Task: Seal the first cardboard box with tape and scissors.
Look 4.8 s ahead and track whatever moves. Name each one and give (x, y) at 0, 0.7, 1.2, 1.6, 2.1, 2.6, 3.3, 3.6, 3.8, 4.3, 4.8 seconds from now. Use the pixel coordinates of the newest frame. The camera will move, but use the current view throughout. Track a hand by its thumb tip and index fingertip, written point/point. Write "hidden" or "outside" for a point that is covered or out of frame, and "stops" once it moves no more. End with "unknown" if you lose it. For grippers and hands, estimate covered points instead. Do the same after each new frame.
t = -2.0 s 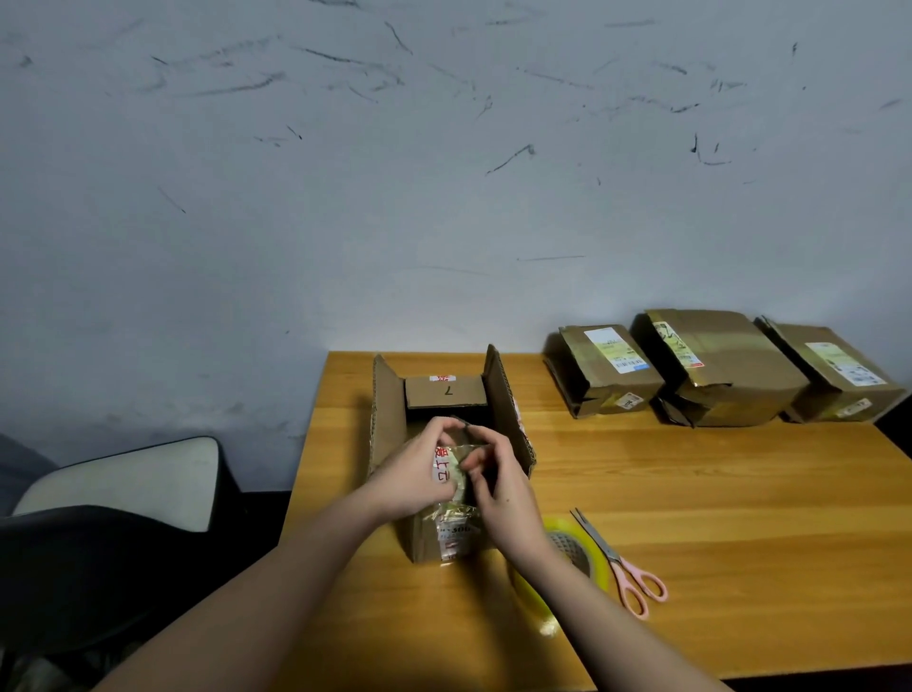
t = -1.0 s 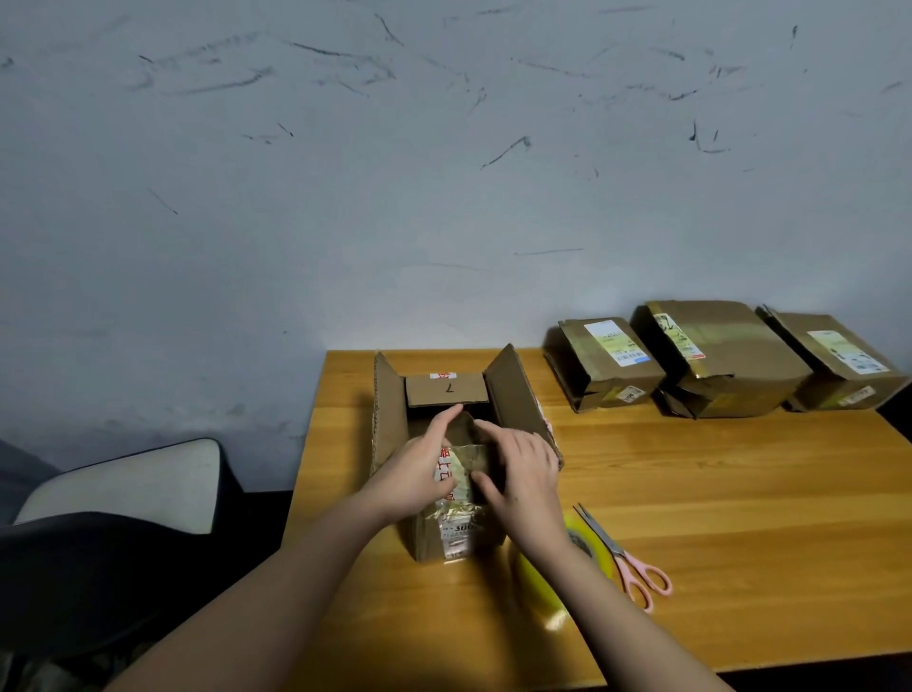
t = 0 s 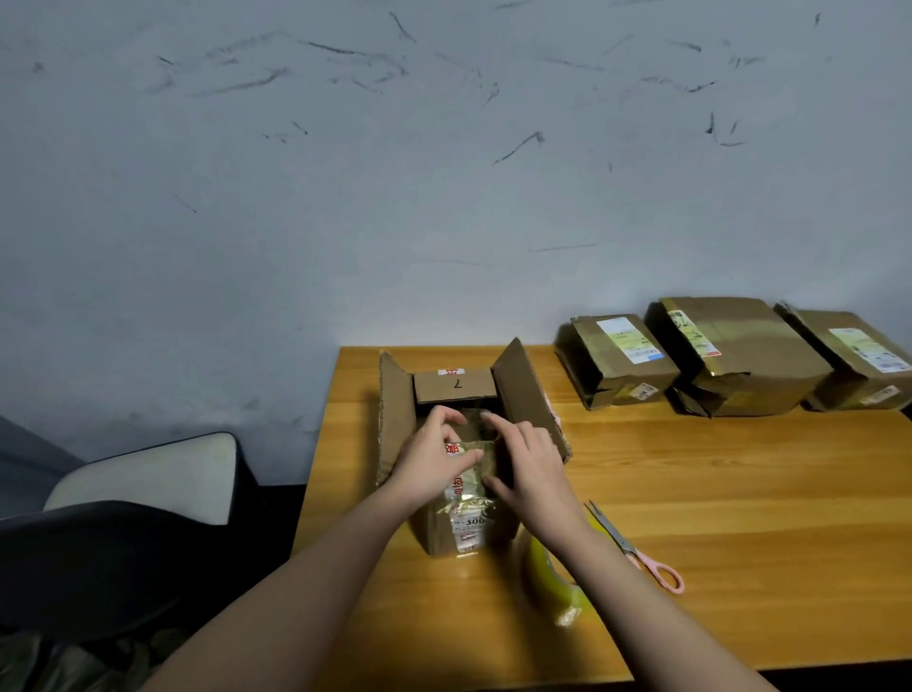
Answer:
left hand: (482, 451)/(466, 422) (479, 459)/(461, 412) (481, 470)/(443, 378) (468, 446)/(447, 402) (466, 456)/(454, 410) (465, 461)/(470, 439) (462, 474)/(456, 468) (467, 482)/(443, 478) (468, 477)/(440, 473) (454, 461)/(447, 469) (474, 460)/(464, 450)
right hand: (483, 476)/(485, 406) (478, 475)/(484, 405) (476, 453)/(484, 408) (474, 436)/(475, 415) (479, 423)/(481, 411) (486, 425)/(517, 392) (470, 469)/(469, 459) (472, 481)/(476, 474) (472, 471)/(478, 464) (471, 480)/(488, 466) (462, 479)/(487, 460)

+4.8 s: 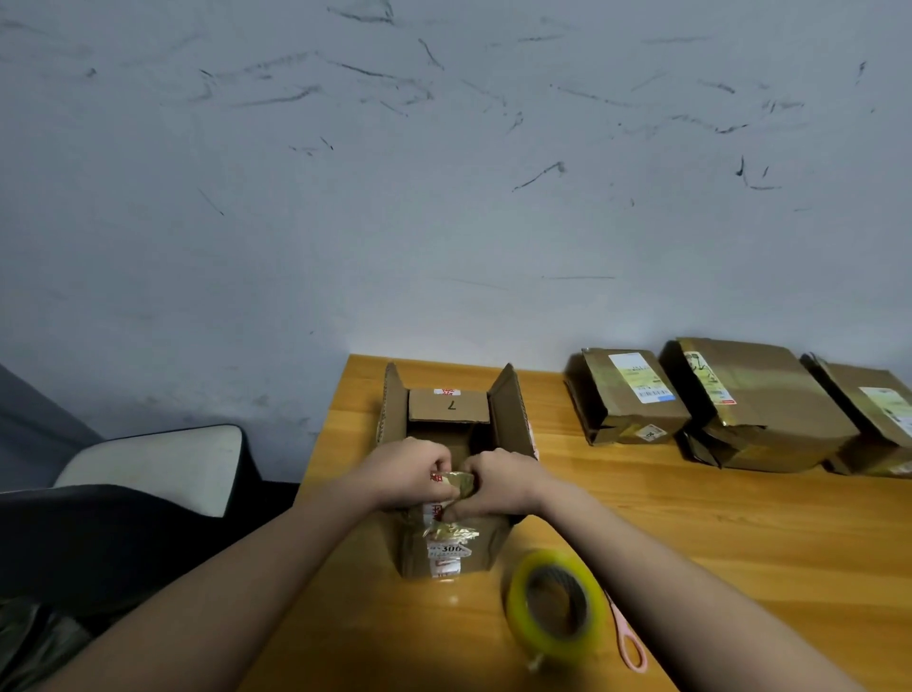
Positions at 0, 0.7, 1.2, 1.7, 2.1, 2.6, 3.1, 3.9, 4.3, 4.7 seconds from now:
brown cardboard box with old tape and printed flaps: (452, 472) (447, 471) (452, 469) (453, 467) (445, 468) (442, 469) (435, 463) (426, 456) stops
yellow roll of packing tape: (554, 605) (554, 605) (554, 605) (554, 605) (554, 605) (554, 605) (554, 605) (555, 604) (564, 588) (587, 511)
left hand: (456, 491)/(448, 479) (433, 502)/(428, 497) (398, 466)/(377, 411) (427, 478)/(408, 419) (437, 504)/(444, 445) (436, 461)/(420, 416) (440, 460)/(431, 415) (549, 650)/(564, 598) (592, 626)/(576, 597) (625, 517)/(601, 491)
right hand: (442, 509)/(470, 492) (455, 497)/(457, 458) (441, 519)/(447, 466) (487, 476)/(531, 419) (444, 501)/(452, 445) (454, 453)/(458, 416) (441, 452)/(452, 416) (608, 553)/(594, 546) (610, 565)/(604, 532) (625, 510)/(618, 472)

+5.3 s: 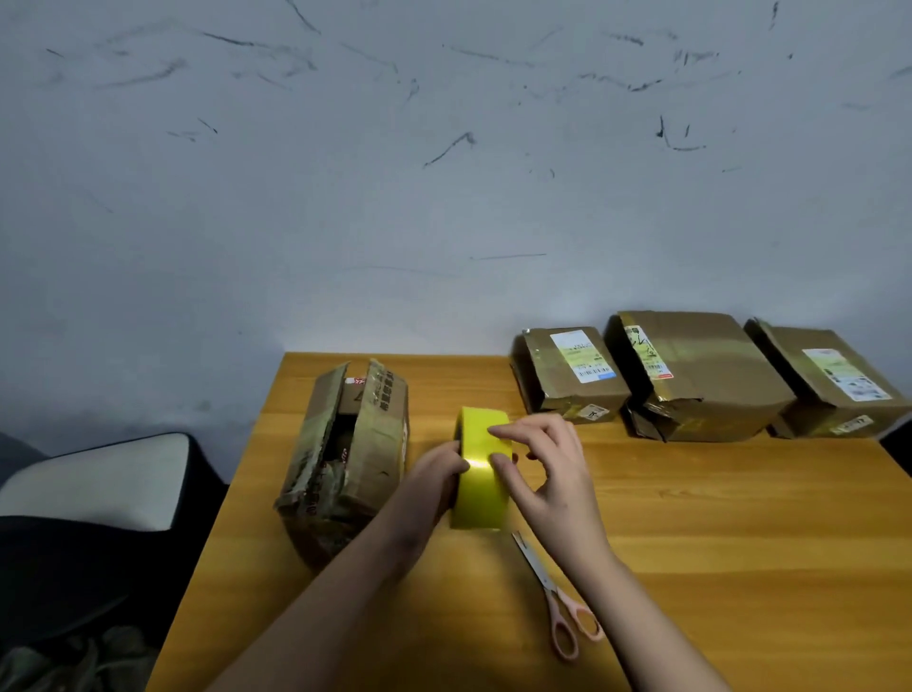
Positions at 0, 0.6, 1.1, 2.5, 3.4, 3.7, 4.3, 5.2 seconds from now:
yellow roll of packing tape: (482, 468) (453, 445) (457, 437) (455, 402) (463, 394) (465, 394) (462, 391) (445, 379)
left hand: (454, 481)/(482, 460) (437, 418)/(473, 410) (439, 419)/(475, 406) (429, 381)/(474, 396) (444, 395)/(478, 377) (440, 375)/(465, 355) (441, 395)/(462, 379) (453, 406)/(458, 371)
right hand: (495, 450)/(491, 422) (469, 451)/(474, 405) (440, 461)/(476, 422) (430, 449)/(488, 335) (427, 447)/(487, 328) (420, 458)/(474, 340) (456, 412)/(482, 333) (467, 405)/(486, 371)

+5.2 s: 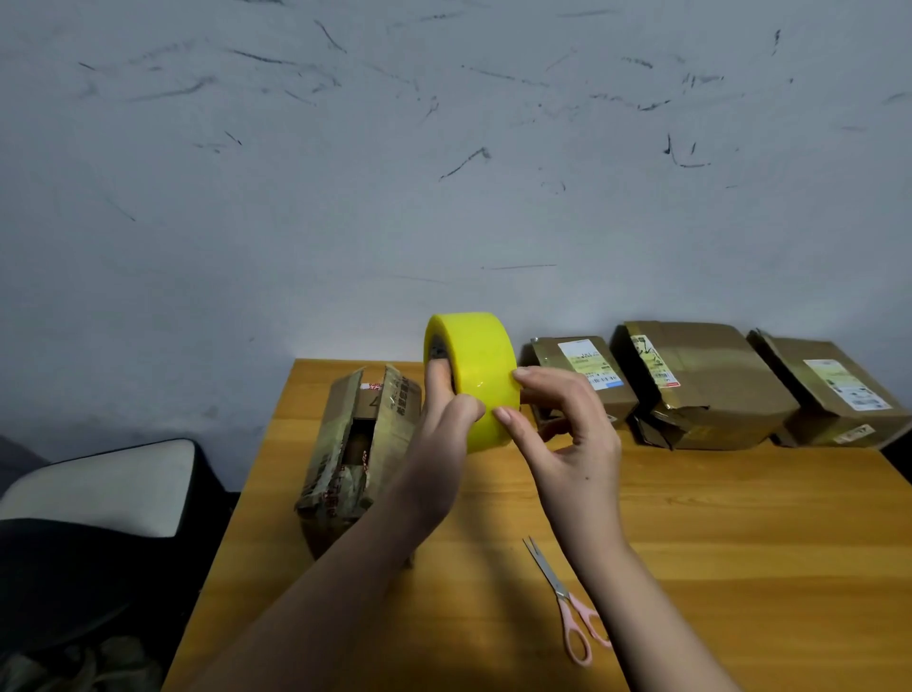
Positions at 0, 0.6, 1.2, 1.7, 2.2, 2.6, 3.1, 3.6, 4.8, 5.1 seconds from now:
yellow roll of packing tape: (472, 381) (478, 391) (478, 394) (476, 384) (476, 392) (466, 386) (469, 401) (456, 391) (480, 410) (479, 422)
left hand: (485, 405)/(485, 373) (480, 405)/(486, 377) (480, 406)/(483, 384) (493, 401)/(494, 373) (478, 403)/(490, 378) (485, 404)/(484, 378) (468, 405)/(477, 387) (462, 399)/(470, 384) (508, 422)/(484, 384) (524, 437)/(491, 405)
right hand: (497, 405)/(517, 372) (500, 405)/(512, 369) (503, 406)/(513, 366) (509, 401)/(517, 398) (506, 400)/(513, 375) (503, 397)/(512, 385) (498, 396)/(502, 375) (499, 388)/(501, 387) (519, 363)/(515, 368) (509, 371)/(517, 376)

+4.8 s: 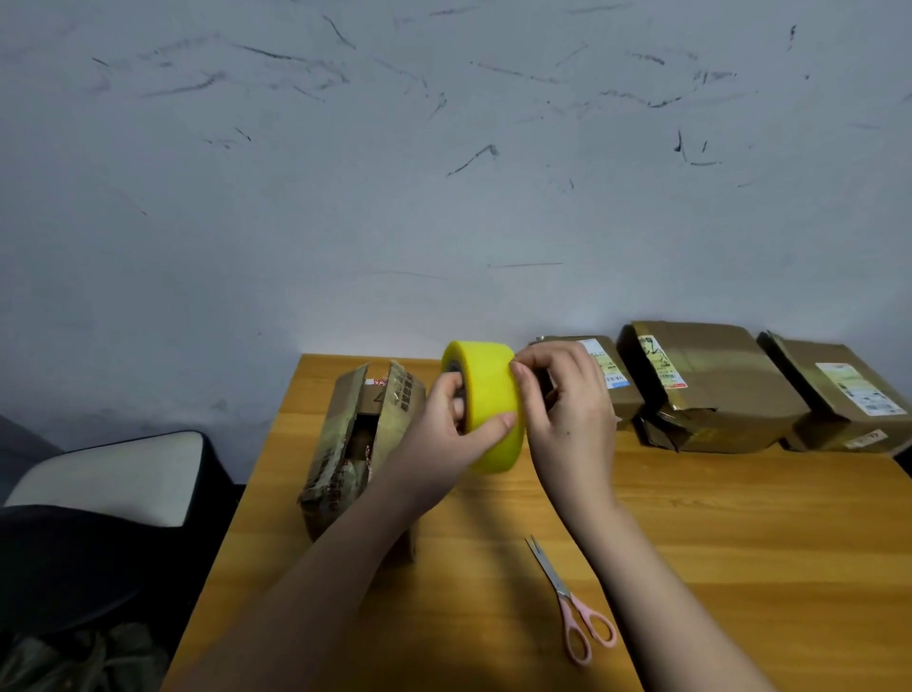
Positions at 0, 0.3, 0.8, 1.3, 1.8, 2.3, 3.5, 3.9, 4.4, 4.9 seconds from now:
brown cardboard box with old tape and printed flaps: (361, 455) (361, 455) (361, 455) (361, 455) (361, 455) (361, 455) (362, 434) (362, 431) (357, 423) (357, 423)
yellow roll of packing tape: (482, 407) (480, 419) (481, 452) (361, 430) (312, 435) (321, 456) (357, 476) (360, 472) (371, 465) (368, 462)
left hand: (509, 419)/(486, 381) (524, 435)/(493, 402) (493, 389)/(486, 414) (367, 425)/(376, 416) (327, 375)/(350, 414) (321, 383)/(337, 416) (357, 398)/(380, 434) (355, 392)/(380, 422) (361, 392)/(387, 420) (361, 389)/(378, 409)
right hand: (521, 361)/(517, 366) (511, 369)/(520, 374) (509, 330)/(517, 335) (419, 298)/(431, 299) (381, 221)/(391, 223) (384, 334)/(389, 335) (382, 361)/(386, 360) (376, 365)/(382, 367) (384, 364)/(391, 363) (387, 370)/(394, 366)

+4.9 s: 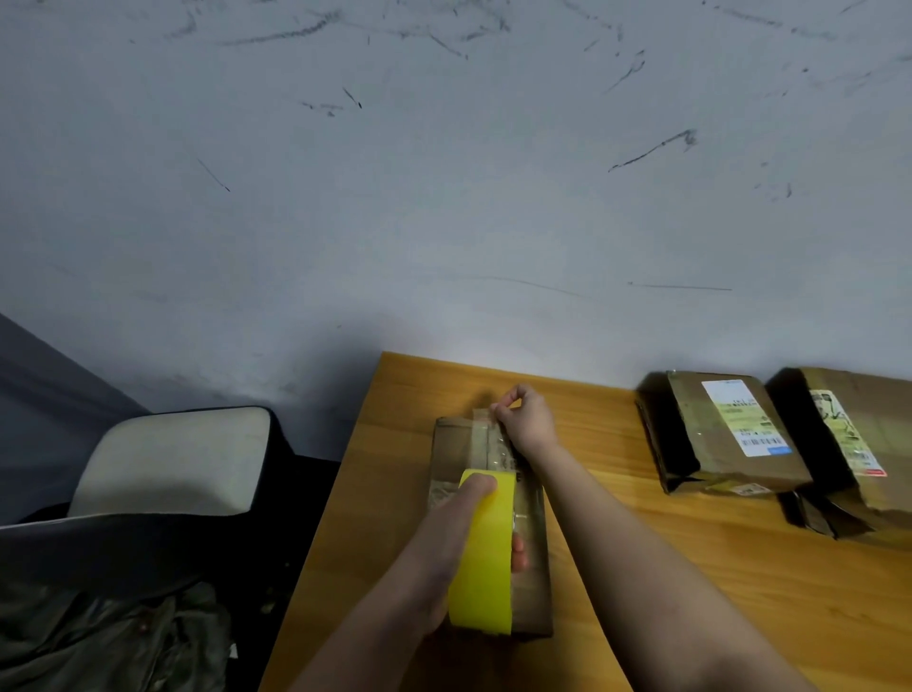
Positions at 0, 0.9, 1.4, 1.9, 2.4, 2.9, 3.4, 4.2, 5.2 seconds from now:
brown cardboard box with old tape and printed flaps: (489, 524) (489, 525) (485, 531) (481, 532) (483, 534) (490, 547) (471, 548) (459, 512) (463, 531)
yellow roll of packing tape: (483, 551) (487, 552) (485, 553) (493, 589) (493, 584) (491, 587) (502, 578) (535, 483) (534, 496)
left hand: (495, 477)/(517, 509) (497, 477)/(521, 504) (497, 479)/(523, 514) (501, 516)/(519, 545) (500, 505)/(517, 537) (502, 502)/(527, 542) (501, 502)/(525, 524) (525, 467)/(543, 503) (447, 558)/(479, 430)
right hand: (492, 406)/(506, 407) (505, 419)/(493, 418) (478, 417)/(483, 436) (479, 415)/(496, 443) (468, 441)/(473, 419) (497, 437)/(526, 402) (446, 674)/(540, 547) (551, 538)/(579, 471) (542, 525)/(571, 474)

